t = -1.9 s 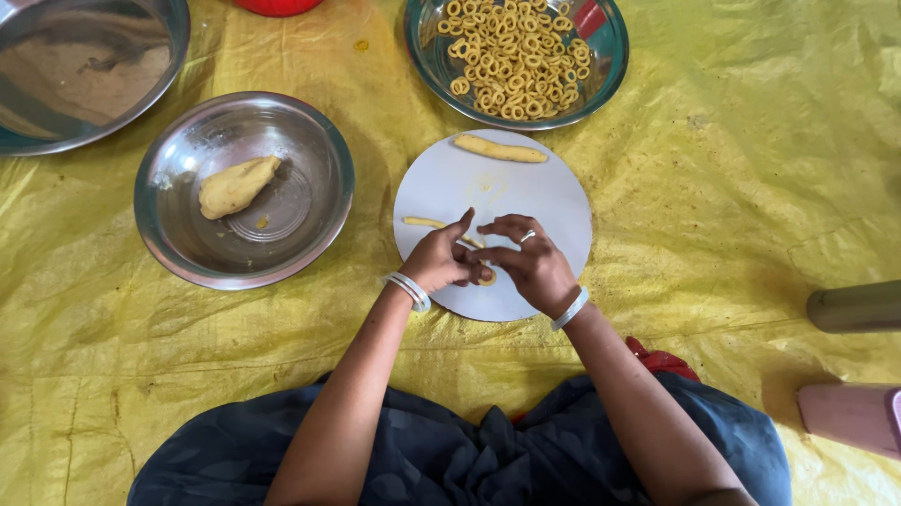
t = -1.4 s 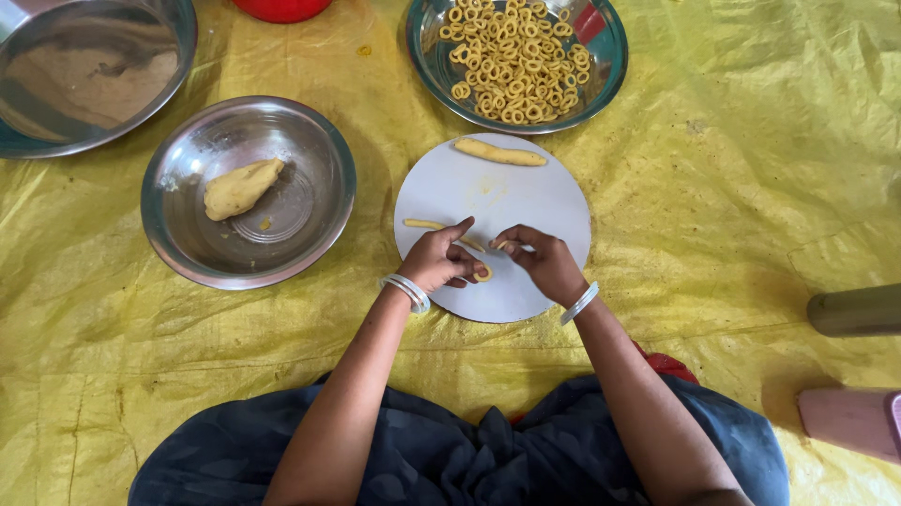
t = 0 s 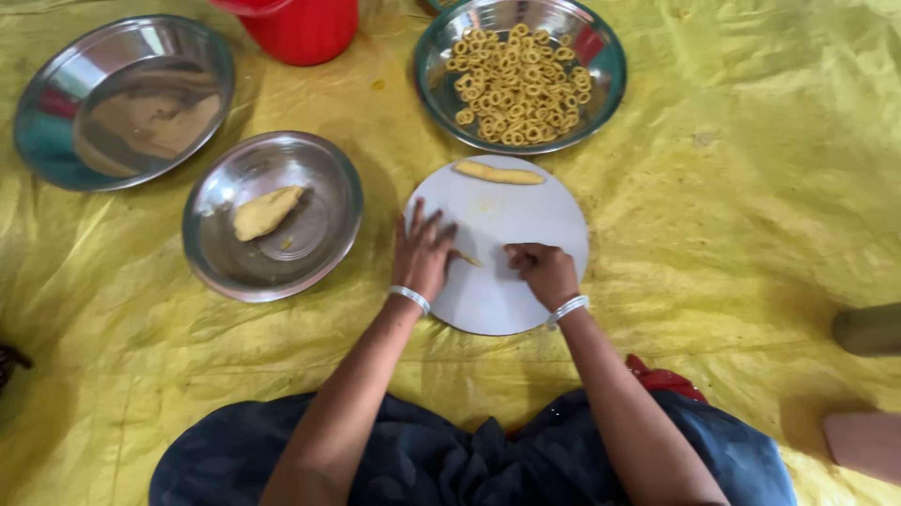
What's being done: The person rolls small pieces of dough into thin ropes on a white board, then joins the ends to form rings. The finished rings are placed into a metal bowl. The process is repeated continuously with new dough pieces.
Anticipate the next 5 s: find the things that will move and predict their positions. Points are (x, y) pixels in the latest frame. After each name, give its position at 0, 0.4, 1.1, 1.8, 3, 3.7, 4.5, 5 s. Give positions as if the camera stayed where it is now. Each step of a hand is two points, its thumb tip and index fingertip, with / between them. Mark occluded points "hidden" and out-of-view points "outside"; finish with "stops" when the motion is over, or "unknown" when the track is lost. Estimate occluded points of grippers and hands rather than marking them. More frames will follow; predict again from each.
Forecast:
thin dough rope: (453, 253) (465, 261) (469, 235) (454, 249) (468, 227) (469, 234) (445, 247) (429, 246)
left hand: (453, 248)/(453, 225) (469, 260)/(467, 259) (546, 259)/(548, 208) (480, 254)/(480, 258) (546, 248)/(528, 187) (520, 233)/(497, 182) (419, 316)/(398, 247) (404, 315)/(394, 246)
right hand: (514, 254)/(508, 247) (508, 246)/(507, 238) (586, 216)/(563, 214) (616, 215)/(586, 209) (619, 217)/(586, 211) (599, 220)/(581, 213) (432, 283)/(468, 241) (425, 280)/(462, 239)

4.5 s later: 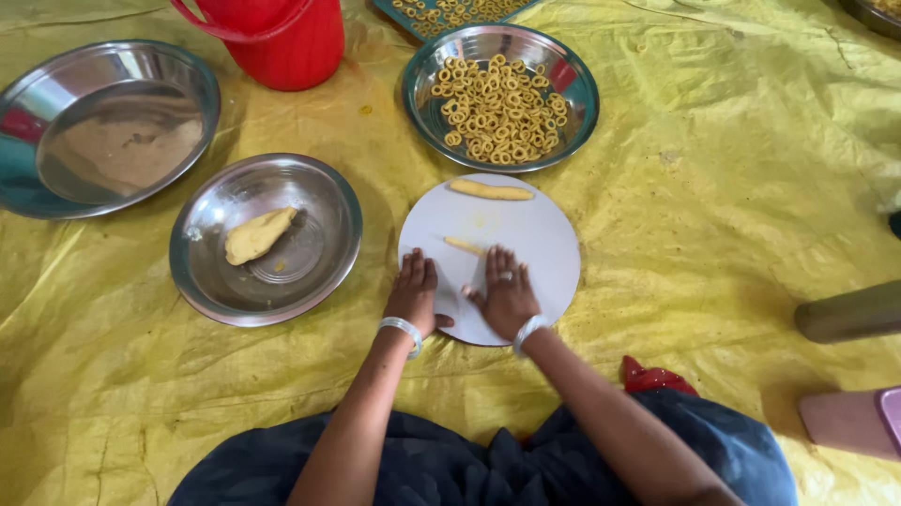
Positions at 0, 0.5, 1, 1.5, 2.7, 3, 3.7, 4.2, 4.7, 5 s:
thin dough rope: (479, 252) (473, 251) (477, 268) (478, 267) (477, 264) (484, 248) (475, 286) (488, 276) (478, 265) (480, 269)
left hand: (450, 321)/(426, 256) (435, 321)/(421, 255) (422, 279)/(423, 260) (418, 274)/(421, 251) (404, 269)/(417, 248) (403, 269)/(417, 247) (403, 271)/(417, 248) (449, 279)/(457, 251) (437, 277)/(438, 270) (433, 273)/(436, 271)
right hand: (464, 288)/(495, 247) (456, 285)/(490, 245) (456, 321)/(487, 276) (451, 317)/(487, 271) (437, 303)/(468, 253) (442, 282)/(474, 232) (469, 294)/(499, 247) (487, 329)/(511, 277) (487, 310)/(512, 259) (493, 323)/(517, 273)

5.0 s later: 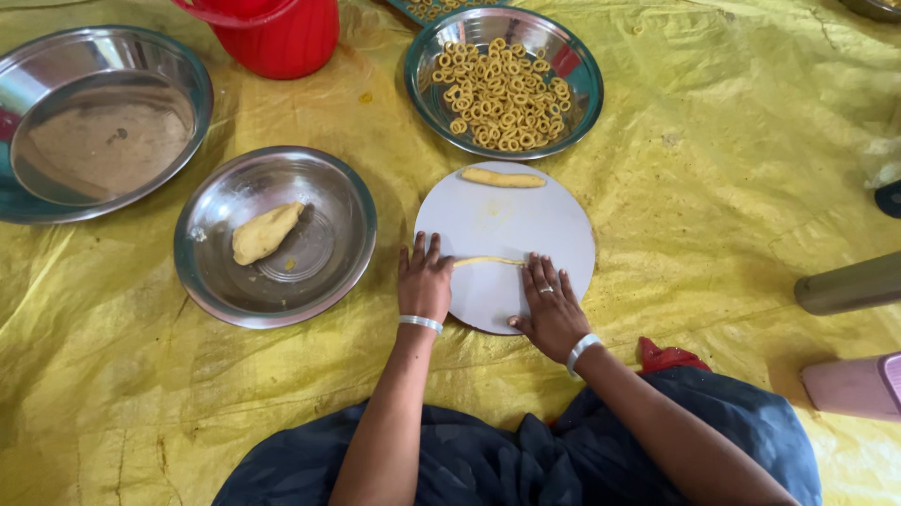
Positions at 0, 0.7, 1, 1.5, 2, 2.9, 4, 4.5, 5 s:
thin dough rope: (487, 259) (468, 257) (464, 259) (471, 257) stops
small dough ring: hidden hidden (514, 256) (514, 271) (519, 259) (504, 254) (503, 277) (492, 273) hidden
left hand: (446, 265)/(448, 263) (433, 267)/(442, 250) (438, 265)/(439, 252) (488, 284)/(490, 283) (490, 265)/(499, 264) (481, 263)/(467, 246) (497, 276)/(487, 245) (486, 267)/(490, 263) (496, 304)/(490, 288)
right hand: (508, 312)/(529, 261) (501, 274)/(525, 228) (516, 300)/(527, 256) (520, 272)/(521, 266) (528, 260)/(526, 250) (523, 257)/(526, 251) (514, 266)/(511, 251) (528, 241)/(522, 233) (577, 289)/(568, 275)

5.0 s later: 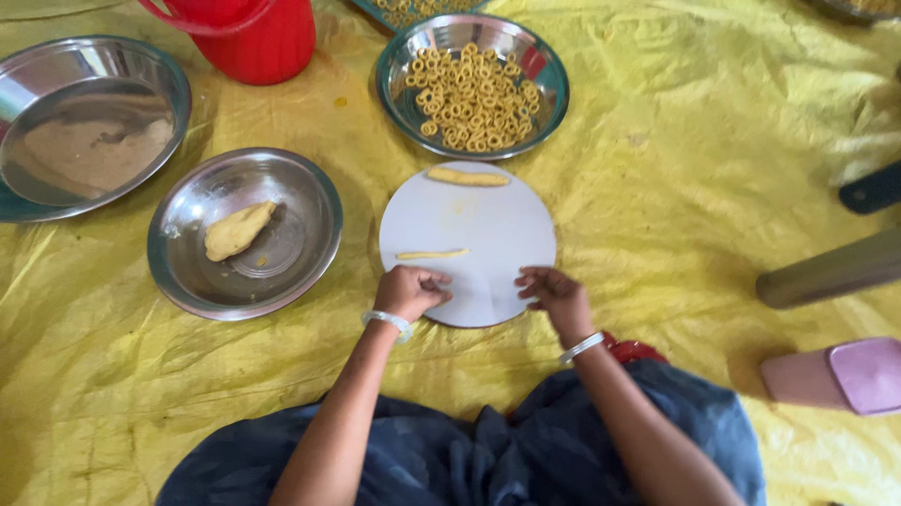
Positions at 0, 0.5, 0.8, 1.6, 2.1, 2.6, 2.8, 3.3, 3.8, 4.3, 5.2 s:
thin dough rope: (431, 254) (431, 254) (440, 252) (464, 246) (471, 239) (472, 232) (484, 254) (481, 253) (482, 250) (483, 240) (471, 241)
left hand: (450, 294)/(447, 279) (449, 125)/(449, 143) (472, 249)/(450, 216) (486, 255)/(457, 210) (495, 252)/(465, 209) (496, 238)/(465, 193) (504, 292)/(480, 240) (499, 281)/(473, 237) (499, 271)/(476, 226) (500, 250)/(475, 212) (480, 250)/(448, 203)
right hand: (530, 279)/(523, 266) (514, 265)/(513, 258) (524, 258)/(519, 249) (538, 245)/(533, 236) (540, 245)/(533, 237) (536, 244)/(527, 237) (532, 248)/(527, 241) (530, 248)/(524, 244) (530, 233)/(521, 241) stops

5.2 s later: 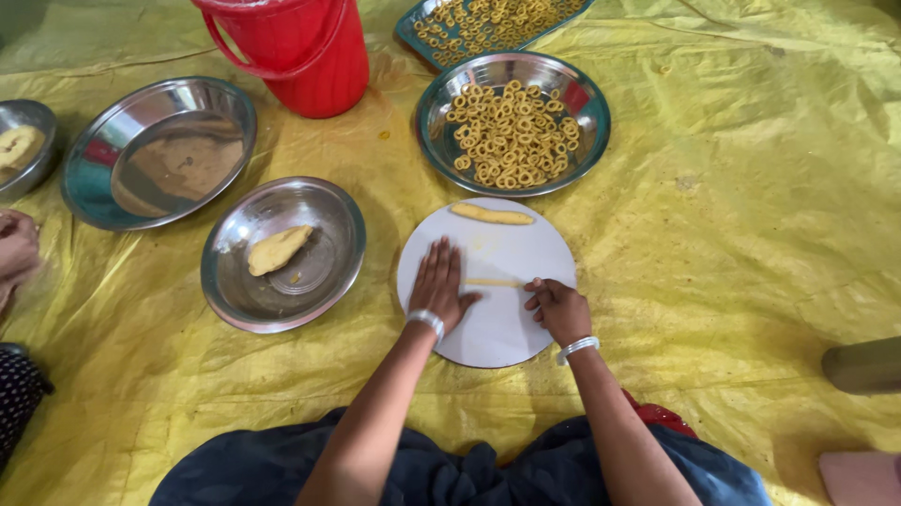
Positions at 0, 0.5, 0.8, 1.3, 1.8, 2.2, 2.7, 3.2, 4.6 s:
thin dough rope: (479, 281) (486, 303) (485, 274) (480, 265) (483, 263) (482, 259) (480, 257) (482, 258) (474, 278)
left hand: (482, 293)/(453, 243) (491, 339)/(466, 284) (500, 286)/(468, 236) (507, 297)/(485, 256) (511, 304)/(487, 262) (516, 280)/(489, 241) (511, 276)/(489, 236) (517, 288)/(492, 241) (529, 296)/(513, 244)
right hand: (538, 279)/(529, 289) (537, 283)/(529, 292) (545, 279)/(532, 290) (563, 268)/(538, 282) (563, 262)/(538, 278) (569, 262)/(540, 278) (566, 264)/(538, 280) (564, 260)/(534, 276) (576, 259)/(539, 272)

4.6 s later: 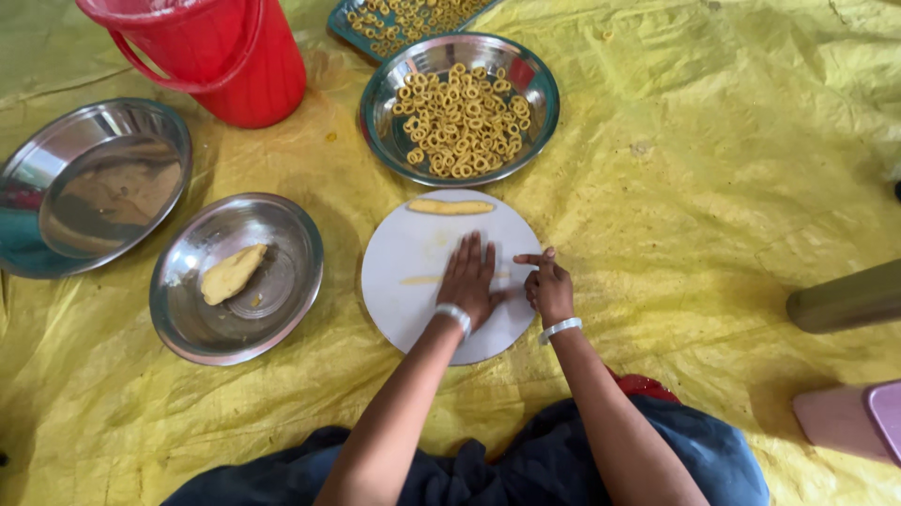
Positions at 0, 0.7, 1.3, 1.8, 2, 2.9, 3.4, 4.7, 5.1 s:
thin dough rope: (453, 278) (465, 300) (469, 301) (465, 287) (474, 306) (470, 272) (461, 294) (449, 276) (454, 306)
left hand: (510, 289)/(487, 238) (467, 306)/(434, 261) (472, 304)/(444, 258) (480, 288)/(452, 237) (494, 293)/(461, 242) (532, 237)/(505, 181) (545, 299)/(526, 239) (536, 252)/(508, 199) (543, 299)/(518, 242)
right hand: (551, 245)/(517, 262) (550, 244)/(518, 263) (547, 245)/(515, 264) (546, 245)/(514, 264) (544, 245)/(514, 263) (585, 236)/(543, 246) (621, 245)/(578, 243) (606, 249)/(584, 242) (617, 251)/(590, 241)

